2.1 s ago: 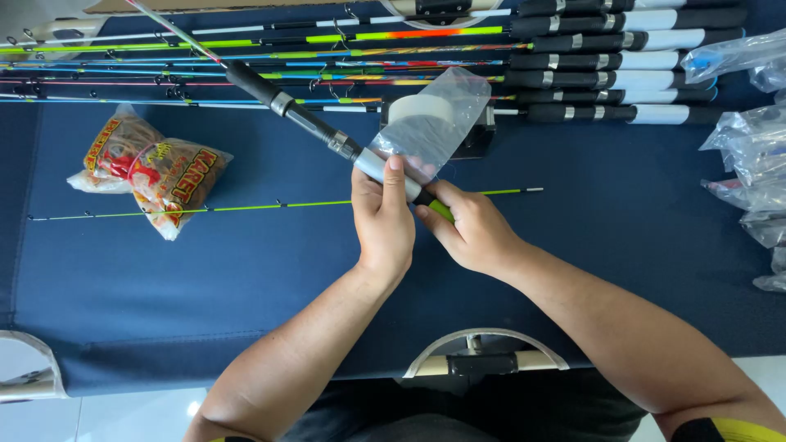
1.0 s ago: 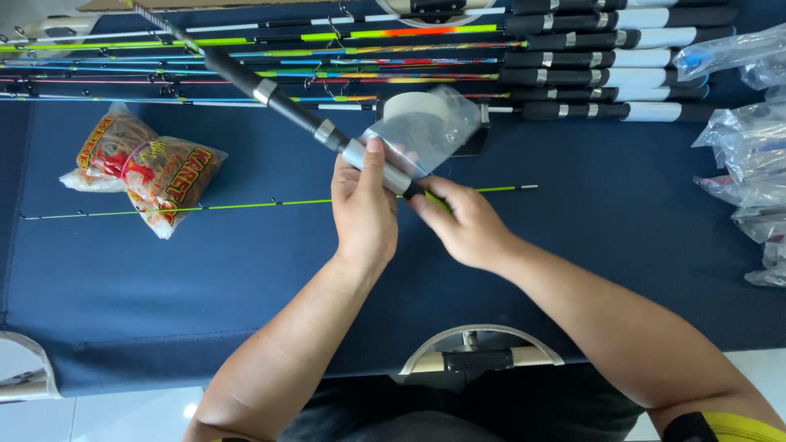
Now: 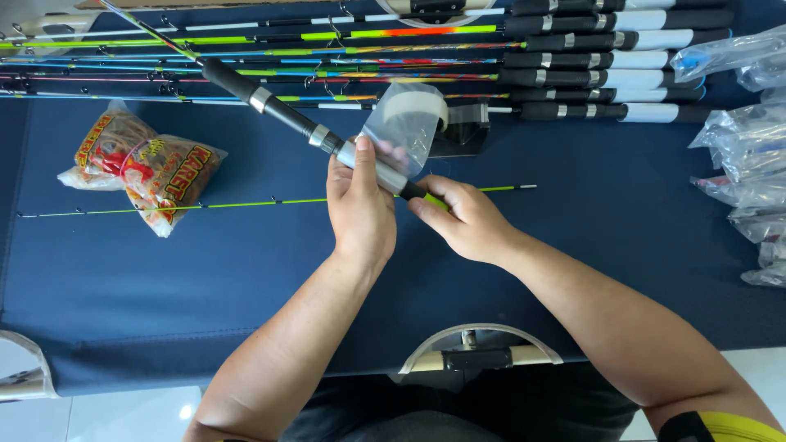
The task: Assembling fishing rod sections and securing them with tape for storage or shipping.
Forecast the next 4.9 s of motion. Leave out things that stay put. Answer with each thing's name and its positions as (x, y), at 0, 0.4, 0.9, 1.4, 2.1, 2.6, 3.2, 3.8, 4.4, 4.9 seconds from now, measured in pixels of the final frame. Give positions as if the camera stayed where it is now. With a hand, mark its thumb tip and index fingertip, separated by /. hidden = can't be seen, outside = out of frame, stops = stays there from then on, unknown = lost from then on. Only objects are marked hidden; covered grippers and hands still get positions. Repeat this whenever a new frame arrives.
multicolored fishing rod with black, white and lime handle: (228, 79) (239, 79) (240, 90) (235, 75) (237, 79) (224, 72) (223, 76) (224, 72) (232, 74) (234, 66)
clear plastic wrap: (403, 130) (404, 130) (414, 148) (414, 148) (393, 165) (386, 165) (385, 172) (385, 178) (391, 193) (392, 195)
left hand: (362, 140)/(370, 142) (364, 139)/(372, 142) (364, 144)/(373, 148) (375, 147)/(386, 153) (356, 148)/(374, 154) (358, 143)/(381, 151) (357, 142)/(374, 150) (354, 136)/(376, 155) (361, 138)/(378, 167) (365, 138)/(383, 167)
right hand: (413, 202)/(411, 204) (412, 200)/(412, 206) (419, 202)/(419, 210) (426, 190)/(420, 219) (423, 195)/(425, 222) (430, 192)/(424, 217) (425, 193)/(427, 221) (416, 206)/(416, 200) (428, 213)/(422, 231) (413, 205)/(419, 229)

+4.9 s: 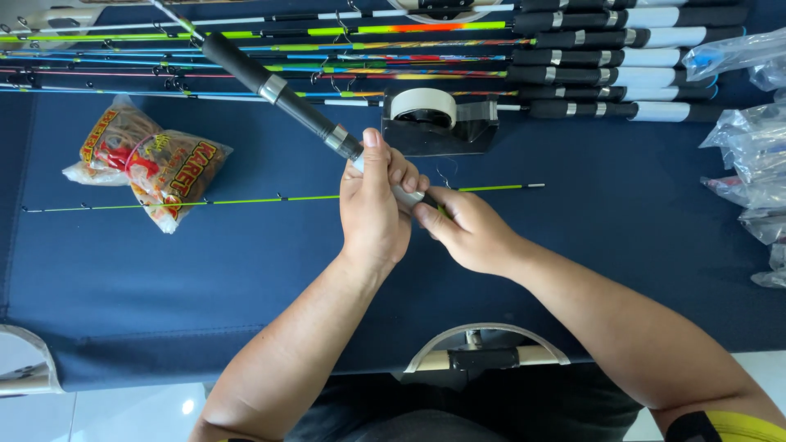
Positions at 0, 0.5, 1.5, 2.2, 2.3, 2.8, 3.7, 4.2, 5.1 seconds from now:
multicolored fishing rod with black, white and lime handle: (235, 59) (241, 42) (229, 48) (256, 89) (260, 102) (283, 120) (323, 137) (333, 203) (335, 209)
clear plastic wrap: (395, 192) (399, 196) (394, 196) (420, 178) (431, 175) (452, 168) (463, 153) (462, 184) (456, 187)
thin lime green rod tip section: (284, 199) (284, 199) (284, 199) (284, 199) (284, 199) (284, 199) (284, 199) (304, 236) (304, 234)
left hand: (368, 133)/(386, 163) (378, 136)/(392, 170) (363, 135)/(382, 171) (411, 156)/(416, 160) (422, 162)/(426, 155) (449, 168)/(445, 153) (465, 198)/(454, 201) (452, 196)/(442, 177) (446, 201)/(446, 176)
right hand: (415, 202)/(422, 226) (428, 198)/(438, 245) (425, 200)/(427, 245) (429, 202)/(434, 196) (443, 197)/(441, 198) (463, 181)/(463, 184) (481, 168)/(484, 151) (480, 194)/(482, 179) (498, 126)/(514, 124)

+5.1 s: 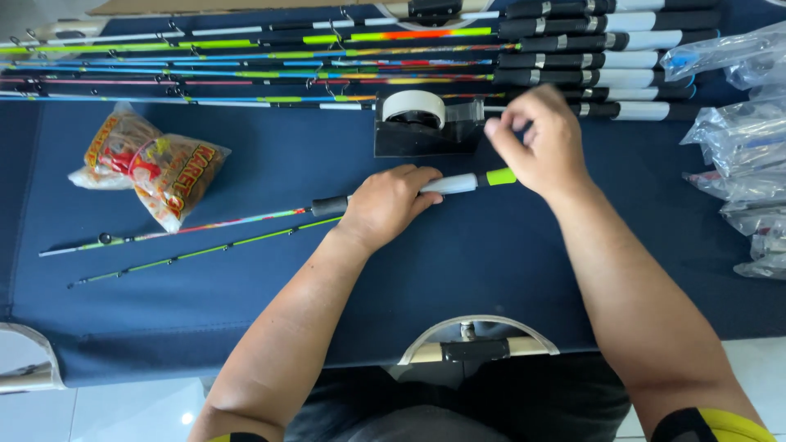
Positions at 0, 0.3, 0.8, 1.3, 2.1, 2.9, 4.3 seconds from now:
multicolored fishing rod with black, white and lime handle: (330, 205) (340, 211) (347, 213) stops
clear plastic wrap: (448, 184) (460, 201) (466, 210) stops
left hand: (438, 197)/(438, 174) (452, 211)/(452, 194) (455, 221)/(457, 200) stops
right hand: (488, 124)/(503, 123) (464, 120)/(457, 89) (463, 135)/(466, 130) (465, 139)/(467, 136) (476, 108)/(481, 115) (488, 112)/(492, 119) (488, 119)/(488, 122)

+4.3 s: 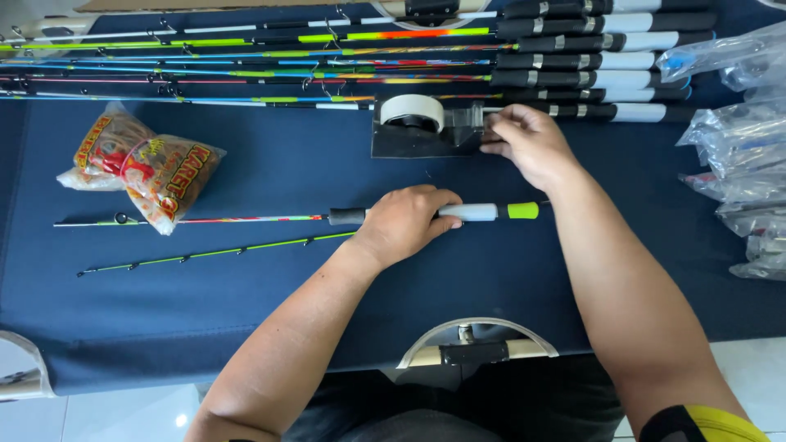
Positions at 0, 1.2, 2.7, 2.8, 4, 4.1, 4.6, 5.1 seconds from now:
multicolored fishing rod with black, white and lime handle: (348, 216) (332, 206) (321, 210) stops
clear plastic wrap: (467, 212) (453, 191) (435, 166) stops
piece of clear tape: (489, 123) (481, 145) (441, 171) stops
left hand: (455, 221)/(457, 200) (442, 203)/(444, 180) (428, 178)/(426, 158) stops
right hand: (489, 120)/(489, 123) (494, 151)/(486, 138) (449, 165)/(443, 161) (448, 165)/(442, 161) (442, 164)/(443, 163) (448, 163)/(448, 159) (446, 173)/(440, 164) (443, 174)/(440, 165)

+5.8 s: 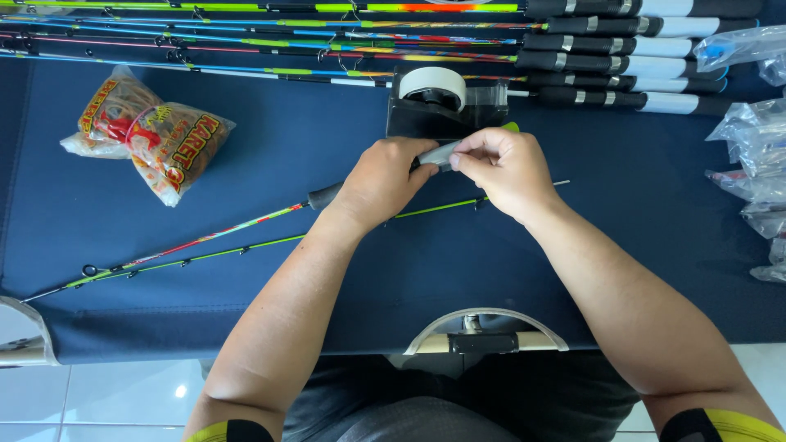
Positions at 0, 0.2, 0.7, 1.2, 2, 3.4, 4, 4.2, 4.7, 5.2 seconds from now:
multicolored fishing rod with black, white and lime handle: (327, 196) (327, 197) (326, 197) (326, 198) (328, 197) (339, 191) (341, 190) (343, 189) (343, 179) (339, 186)
clear plastic wrap: (445, 152) (444, 153) (443, 154) (446, 156) (455, 165) (464, 180) (469, 180) (470, 179) (475, 168) (475, 171)
piece of clear tape: (448, 160) (448, 160) (446, 162) (449, 164) (458, 171) (465, 185) (469, 186) (469, 186) hidden hidden
left hand: (432, 167)/(433, 144) (431, 168)/(432, 144) (432, 170)/(431, 146) (433, 171)/(432, 147) (445, 180)/(448, 152) (445, 194)/(455, 142) (449, 193)/(461, 144) (449, 192)/(459, 150) (451, 181)/(454, 159) (451, 181)/(454, 159)
right hand: (459, 158)/(455, 152) (457, 159)/(454, 152) (454, 157)/(454, 153) (453, 162)/(466, 155) (468, 155)/(475, 152) (464, 167)/(496, 194) (462, 160)/(502, 193) (468, 161)/(505, 194) (472, 180)/(500, 188) (475, 190)/(501, 184)

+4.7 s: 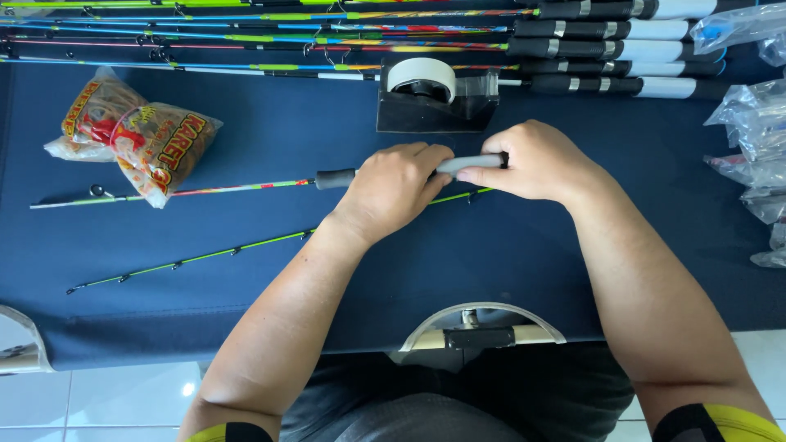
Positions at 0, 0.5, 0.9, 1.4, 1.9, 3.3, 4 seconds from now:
multicolored fishing rod with black, white and lime handle: (335, 178) (332, 186) (332, 185) (328, 187) (325, 178) (366, 160) (400, 163)
clear plastic wrap: (468, 163) (468, 166) (467, 165) (462, 169) (462, 163) (510, 139) (584, 131)
left hand: (445, 177)/(447, 155) (445, 177)/(447, 155) (446, 176)/(448, 154) (454, 185)/(439, 164) (447, 176)/(441, 153) (427, 164)/(422, 140) (432, 171)/(429, 142)
right hand: (465, 176)/(494, 183) (468, 186)/(495, 179) (468, 180)/(498, 174) (475, 176)/(485, 174) (476, 176)/(491, 169) (486, 144)/(496, 131) (471, 159)/(488, 142)

